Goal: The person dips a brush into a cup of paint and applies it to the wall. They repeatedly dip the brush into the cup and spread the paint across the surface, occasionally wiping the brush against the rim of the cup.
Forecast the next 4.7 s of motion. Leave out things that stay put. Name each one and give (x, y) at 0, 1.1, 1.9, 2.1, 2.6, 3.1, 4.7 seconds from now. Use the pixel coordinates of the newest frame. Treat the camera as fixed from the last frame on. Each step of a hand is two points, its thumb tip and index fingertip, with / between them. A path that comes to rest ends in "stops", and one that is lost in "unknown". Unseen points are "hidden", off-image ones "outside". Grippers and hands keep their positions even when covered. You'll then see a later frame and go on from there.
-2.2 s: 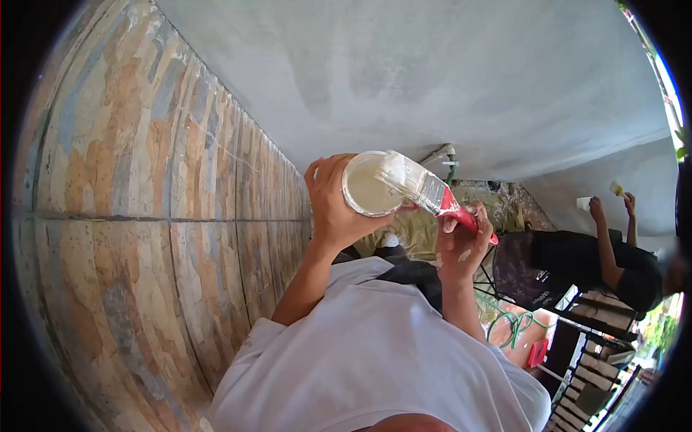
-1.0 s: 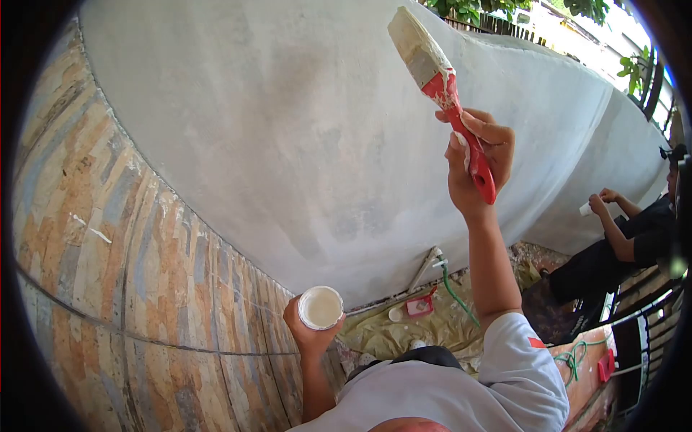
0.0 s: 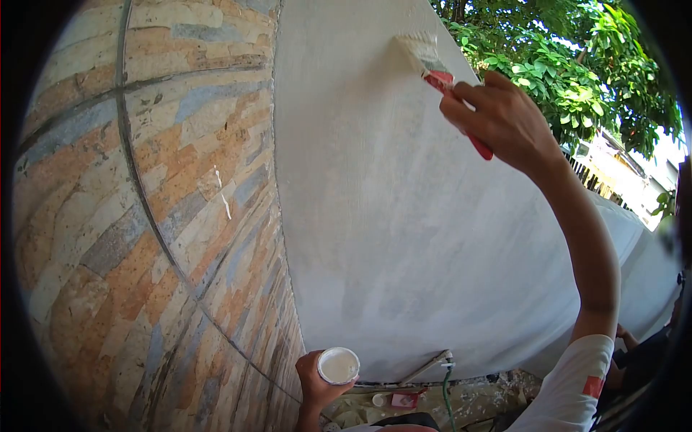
red-handled paintbrush: (441, 82) (479, 69) (458, 182) (482, 104) (485, 198) (473, 237) hidden
left hand: (354, 377)/(334, 358) (352, 384)/(325, 360) (354, 387)/(330, 365) (348, 386)/(321, 361) (346, 384)/(318, 357) (354, 387)/(325, 360) unknown
right hand: (459, 113)/(450, 107) (496, 95)/(500, 90) (471, 210)/(470, 208) (500, 135)/(499, 126) (496, 226)/(497, 219) (480, 262)/(482, 258) unknown

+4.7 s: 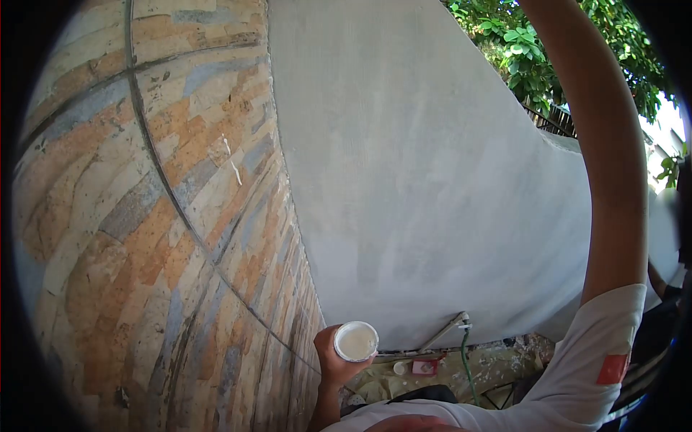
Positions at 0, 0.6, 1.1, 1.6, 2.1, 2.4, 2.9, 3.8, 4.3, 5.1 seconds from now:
white plastic paint cup: hidden (351, 341) (354, 340) (358, 341) (357, 339) (363, 342) (367, 341) (413, 331) (400, 334) (410, 327)
red-handled paintbrush: hidden outside outside outside (467, 0) (468, 65) (536, 100) (530, 143) (536, 131) (504, 169)

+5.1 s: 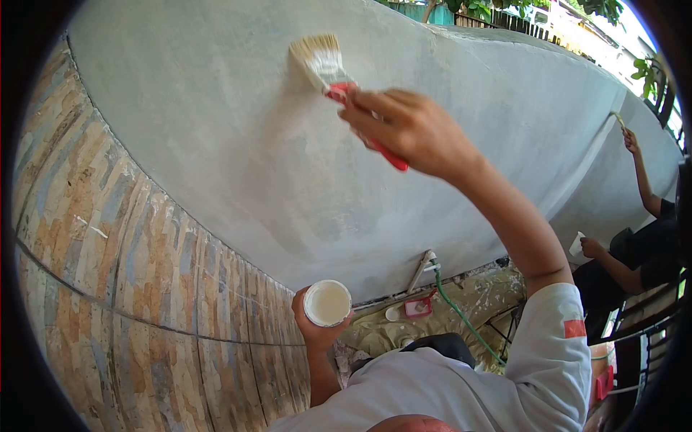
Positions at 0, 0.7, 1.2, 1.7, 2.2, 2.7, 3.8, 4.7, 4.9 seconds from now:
white plastic paint cup: (328, 303) (324, 313) (341, 306) (363, 305) (386, 306) (392, 302) (361, 293) (362, 294) (356, 297)
red-handled paintbrush: (346, 96) (378, 151) (412, 236) (403, 298) (400, 304) (421, 291) (399, 300) (394, 311) (393, 311)
left hand: (346, 311)/(317, 290) (348, 321)/(312, 300) (360, 315)/(326, 291) (384, 317)/(354, 291) (401, 315)/(379, 290) (405, 313)/(385, 286) (375, 309)/(358, 275) (373, 313)/(359, 279) (370, 314)/(353, 281)
right hand: (365, 128)/(355, 116) (394, 183)/(385, 172) (444, 231)/(430, 236) (426, 291)/(422, 294) (407, 298)/(407, 297) (436, 271)/(431, 283) (423, 293)/(414, 298) (420, 314)/(412, 318) (420, 313)/(412, 317)

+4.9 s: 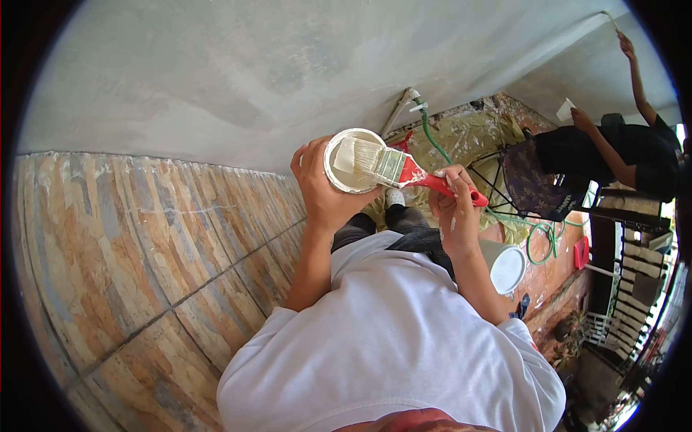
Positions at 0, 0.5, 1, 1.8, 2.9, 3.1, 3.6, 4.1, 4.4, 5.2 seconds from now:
white plastic paint cup: (355, 161) (360, 162) (386, 147) (386, 153) (395, 159) (394, 157) (394, 156) (390, 156) (335, 196) (290, 263)
red-handled paintbrush: (412, 173) (418, 167) (443, 151) (435, 148) (442, 149) (441, 146) (444, 145) (440, 144) (377, 121) (255, 163)
left hand: (378, 181)/(347, 139) (383, 177)/(349, 145) (407, 163)/(380, 129) (408, 165)/(375, 136) (417, 169)/(381, 143) (416, 169)/(380, 142) (416, 168)/(380, 141) (413, 168)/(374, 143) (363, 196)/(317, 190) (314, 267)/(267, 258)
right hand: (451, 172)/(439, 178) (459, 159)/(448, 167) (477, 144)/(471, 156) (473, 137)/(466, 146) (478, 136)/(471, 148) (479, 135)/(471, 145) (481, 134)/(473, 146) (474, 134)/(469, 146) (425, 107)/(415, 117) (271, 167)/(266, 166)

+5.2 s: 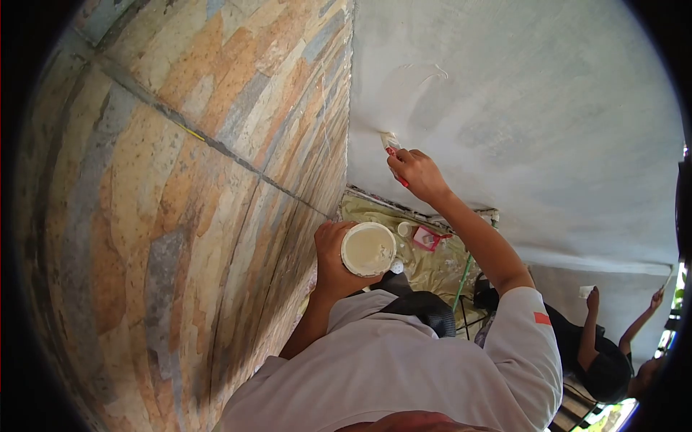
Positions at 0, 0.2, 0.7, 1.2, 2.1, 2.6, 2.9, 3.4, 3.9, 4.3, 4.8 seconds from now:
white plastic paint cup: (369, 249) (364, 248) (355, 251) (347, 254) (345, 255) (346, 253) (337, 255) (339, 254) (348, 261) (340, 265) (348, 259)
red-handled paintbrush: (394, 154) (414, 112) (386, 159) (370, 121) (392, 157) (391, 122) (392, 140) (407, 148) (405, 85) (388, 108) (384, 141)
left hand: (380, 269)/(359, 229) (374, 269)/(357, 227) (367, 272)/(352, 233) (360, 274)/(342, 234) (358, 276)/(341, 234) (360, 274)/(341, 232) (354, 275)/(333, 234) (355, 273)/(335, 233) (363, 285)/(345, 239) (358, 287)/(337, 242) (365, 282)/(344, 238)
right hand: (400, 170)/(398, 165) (421, 141)/(418, 129) (389, 175)/(384, 172) (375, 149)/(371, 144) (396, 183)/(393, 174) (393, 153)/(390, 144) (397, 161)/(392, 151) (407, 172)/(407, 168) (401, 123)/(404, 119) (394, 131)/(388, 120) (384, 165)/(381, 160)

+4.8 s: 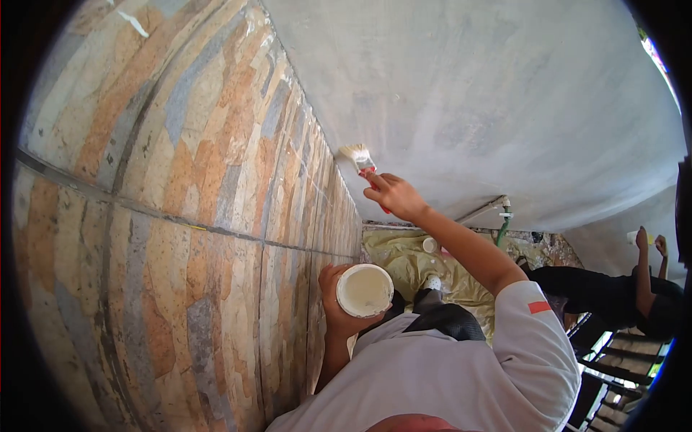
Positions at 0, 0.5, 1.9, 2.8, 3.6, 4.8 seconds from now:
white plastic paint cup: (364, 291) (368, 286) (403, 259) (493, 248) (509, 250) (491, 242)
red-handled paintbrush: (369, 175) (370, 154) (498, 225) (554, 259) (546, 263) (521, 251)
left hand: (387, 307)/(355, 273) (390, 302)/(358, 268) (419, 276)/(398, 237) (497, 265)/(497, 228) (508, 270)/(519, 235) (495, 266)/(502, 212)
right hand: (377, 196)/(372, 193) (380, 185)/(378, 178) (534, 233)/(522, 237) (565, 255)/(551, 263) (550, 263)/(546, 271) (550, 244)/(530, 255)

